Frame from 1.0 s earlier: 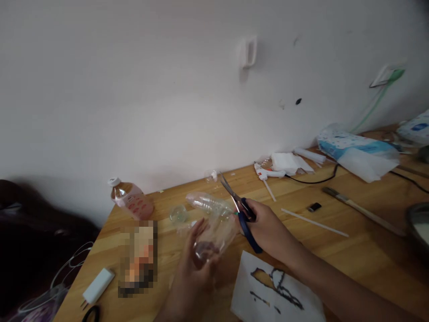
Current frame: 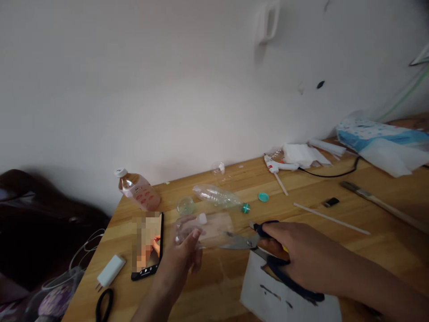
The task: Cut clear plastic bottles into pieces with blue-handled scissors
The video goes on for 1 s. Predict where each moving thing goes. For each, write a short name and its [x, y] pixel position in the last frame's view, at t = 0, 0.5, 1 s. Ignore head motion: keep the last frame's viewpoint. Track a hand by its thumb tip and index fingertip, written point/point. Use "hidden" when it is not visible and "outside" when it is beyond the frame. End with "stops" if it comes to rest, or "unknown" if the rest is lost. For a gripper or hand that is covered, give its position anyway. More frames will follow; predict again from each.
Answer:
left hand: [198, 226]/[196, 218] [202, 226]/[194, 218] [209, 233]/[198, 221]
right hand: [277, 255]/[278, 256] [275, 252]/[272, 249] [279, 261]/[278, 258]

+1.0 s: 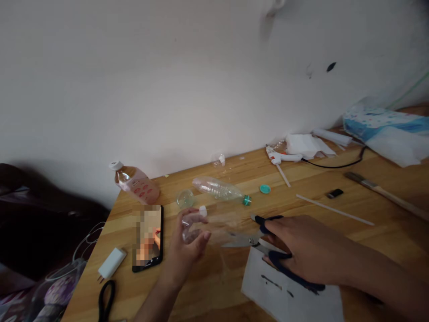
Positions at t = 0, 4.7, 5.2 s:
blue-handled scissors: [257, 242] [243, 263] [241, 258]
clear plastic bottle section: [210, 228] [217, 229] [220, 232]
left hand: [210, 227]/[198, 214] [199, 235]/[199, 225] [206, 243]/[201, 231]
right hand: [280, 253]/[280, 250] [241, 276]/[252, 284] [231, 272]/[246, 282]

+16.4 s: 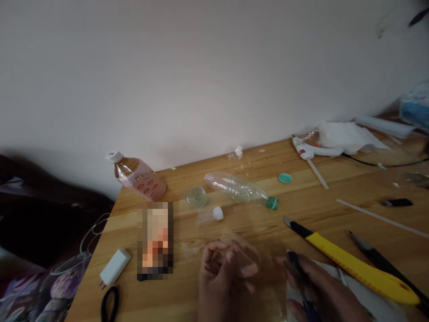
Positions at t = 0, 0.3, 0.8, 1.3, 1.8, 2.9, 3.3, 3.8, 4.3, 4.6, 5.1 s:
blue-handled scissors: hidden hidden [280, 275] [280, 281] [276, 276] [285, 293] [273, 275] [271, 279] [270, 277] [271, 275] [272, 279]
clear plastic bottle section: [235, 255] [230, 250] [230, 256] [234, 255] [229, 250] [223, 250] [222, 252] [225, 252] [224, 258] [224, 254] [226, 253]
left hand: [233, 253]/[226, 250] [229, 251]/[220, 258] [229, 260]/[218, 247] [231, 259]/[221, 247] [230, 256]/[217, 239] [232, 262]/[227, 262] [234, 261]/[224, 249] [237, 269]/[227, 255] [241, 272]/[234, 269] [238, 273]/[234, 268] [238, 272]/[231, 264]

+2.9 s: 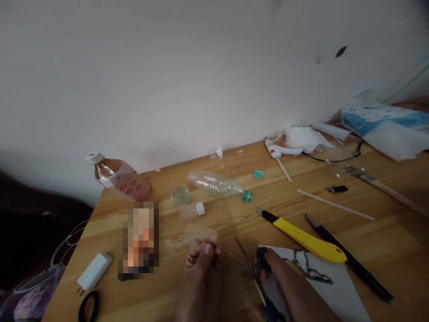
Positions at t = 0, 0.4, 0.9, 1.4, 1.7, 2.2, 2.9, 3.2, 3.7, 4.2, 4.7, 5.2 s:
blue-handled scissors: [256, 271] [247, 258] [245, 261] [245, 260] [246, 259] [247, 262] [246, 259] stops
left hand: [209, 247]/[206, 249] [211, 246]/[204, 238] [214, 253]/[206, 244] [217, 255]/[212, 254] [214, 256]/[211, 253] [214, 255]/[209, 249] [212, 251]/[203, 245] [214, 253]/[207, 253] [214, 252]/[207, 251] [214, 253]/[206, 252] [216, 251]/[208, 252] [215, 249]/[209, 249]
right hand: [262, 300]/[256, 256] [259, 280]/[252, 253] [257, 279]/[249, 266] [258, 282]/[251, 269] [263, 284]/[254, 272] [264, 290]/[254, 272] [260, 279]/[254, 272] [261, 282]/[256, 276] [262, 286]/[255, 272] [262, 286]/[256, 272] [258, 280]/[256, 272] [258, 277]/[255, 271]

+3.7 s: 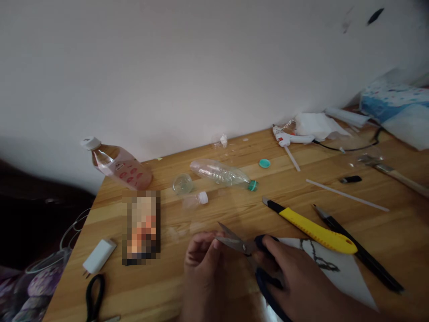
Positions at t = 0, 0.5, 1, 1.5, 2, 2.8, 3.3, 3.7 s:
left hand: [218, 241]/[211, 240] [218, 243]/[210, 241] [221, 240]/[211, 241] [219, 239]/[213, 238] [216, 238]/[209, 230] [218, 239]/[215, 236] [221, 241]/[216, 236] [221, 237]/[218, 235]
right hand: [266, 274]/[259, 261] [265, 274]/[260, 261] [262, 268]/[260, 261] [262, 265]/[259, 259] [263, 268]/[260, 261] [262, 270]/[262, 264] [258, 266]/[262, 265] [259, 266]/[265, 265]

